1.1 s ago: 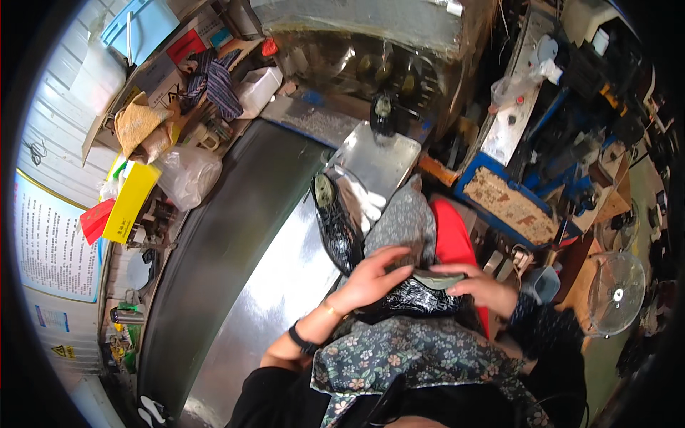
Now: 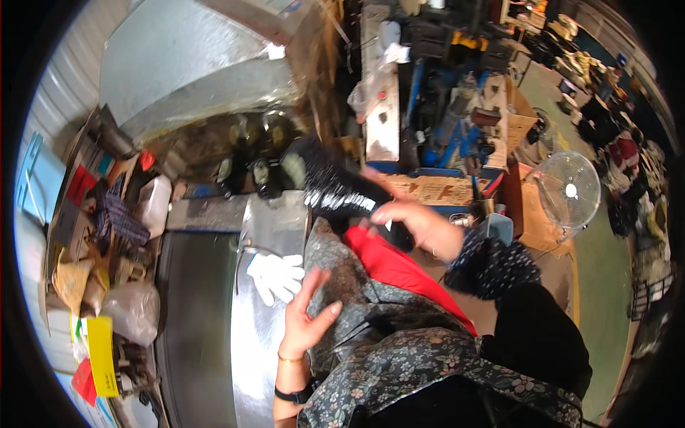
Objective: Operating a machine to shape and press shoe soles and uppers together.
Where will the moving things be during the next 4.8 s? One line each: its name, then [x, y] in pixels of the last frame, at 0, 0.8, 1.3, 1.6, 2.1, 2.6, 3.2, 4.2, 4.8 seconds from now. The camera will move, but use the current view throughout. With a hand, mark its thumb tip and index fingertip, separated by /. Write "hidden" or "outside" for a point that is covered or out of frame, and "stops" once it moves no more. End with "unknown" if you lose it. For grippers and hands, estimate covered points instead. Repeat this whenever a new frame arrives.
glossy black shoe with white bottom: [345, 199] [494, 80] [487, 72] [486, 70] [489, 77] [488, 79] [479, 60] [483, 52] [481, 45]
left hand: [338, 307]/[317, 270] [343, 314]/[335, 299] [352, 316]/[343, 301] [350, 325]/[342, 308] [336, 306]/[335, 301] [328, 301]/[329, 297] [321, 305]/[321, 301] stops
right hand: [378, 217]/[363, 184] [498, 107]/[497, 76] [491, 97]/[488, 69] [493, 95]/[488, 68] [495, 102]/[494, 74] [480, 105]/[488, 82] [472, 80]/[476, 62] [475, 70]/[479, 53] [475, 60]/[475, 46]

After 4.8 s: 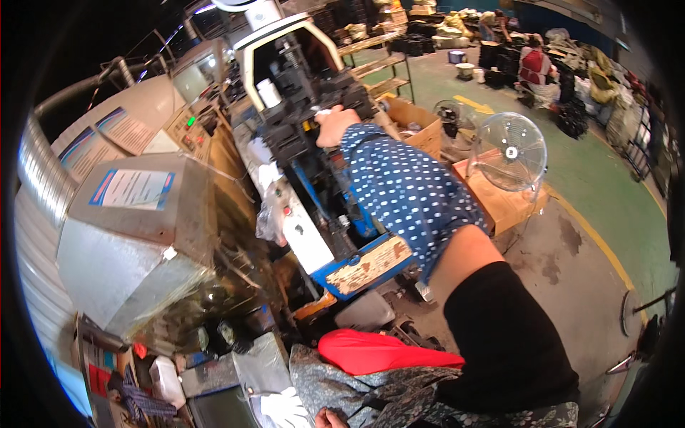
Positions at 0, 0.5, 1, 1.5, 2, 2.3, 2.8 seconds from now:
glossy black shoe with white bottom: [324, 117] [329, 115] [331, 117] [347, 139] [300, 280] [322, 403] [364, 394]
left hand: [328, 411]/[329, 410] [328, 409]/[327, 408] [329, 410]/[327, 408] [328, 409]/[325, 408] [296, 379]/[291, 367] [269, 356]/[285, 333] [310, 371]/[315, 356]
right hand: [326, 138]/[321, 120] [328, 130]/[329, 116] [330, 133]/[331, 119] [349, 168]/[356, 135] [343, 325]/[330, 284] [308, 394]/[283, 361] [322, 378]/[315, 384]

